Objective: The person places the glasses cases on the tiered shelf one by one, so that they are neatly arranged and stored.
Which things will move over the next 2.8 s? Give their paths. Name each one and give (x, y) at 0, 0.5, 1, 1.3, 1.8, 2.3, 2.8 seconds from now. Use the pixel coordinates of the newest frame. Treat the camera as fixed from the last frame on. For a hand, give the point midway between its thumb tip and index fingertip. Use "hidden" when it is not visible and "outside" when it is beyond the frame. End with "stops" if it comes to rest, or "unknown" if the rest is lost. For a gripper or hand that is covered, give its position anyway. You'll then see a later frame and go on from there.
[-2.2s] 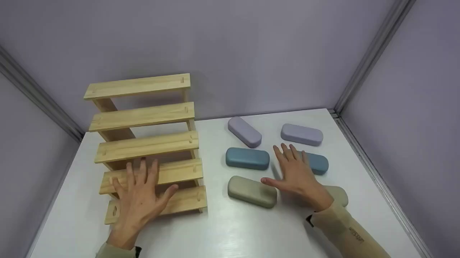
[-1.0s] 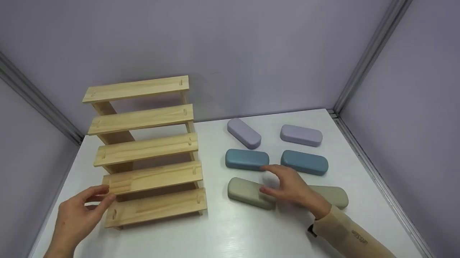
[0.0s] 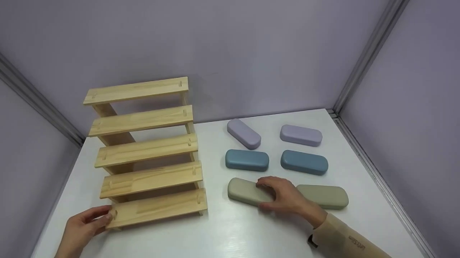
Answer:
olive green glasses case: (252, 193) (251, 193) (251, 193) (251, 192) (251, 185) (252, 169) (248, 150)
right hand: (258, 193) (258, 195) (258, 196) (257, 194) (258, 187) (259, 170) (256, 154)

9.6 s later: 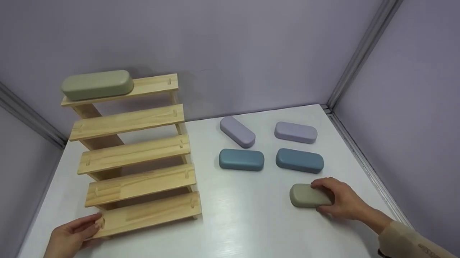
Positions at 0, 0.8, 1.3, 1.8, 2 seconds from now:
olive green glasses case: (316, 196) (287, 177) (264, 157) (244, 136) (235, 126)
right hand: (313, 195) (286, 178) (265, 159) (245, 137) (238, 129)

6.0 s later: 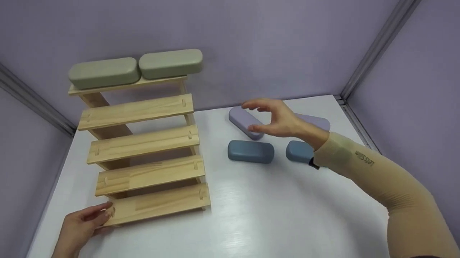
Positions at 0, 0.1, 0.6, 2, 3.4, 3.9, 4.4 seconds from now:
blue glasses case: (251, 151) (251, 151) (251, 151) (251, 151) (251, 150) (241, 148) (215, 136)

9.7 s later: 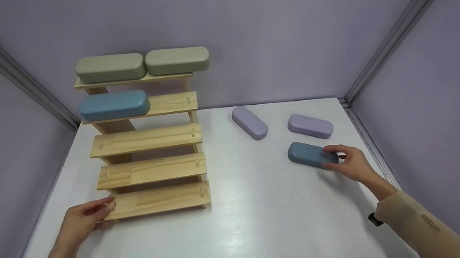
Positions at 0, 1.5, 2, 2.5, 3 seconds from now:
blue glasses case: (313, 156) (313, 155) (308, 157) (289, 148) (254, 132)
right hand: (321, 156) (322, 159) (317, 159) (300, 151) (271, 135)

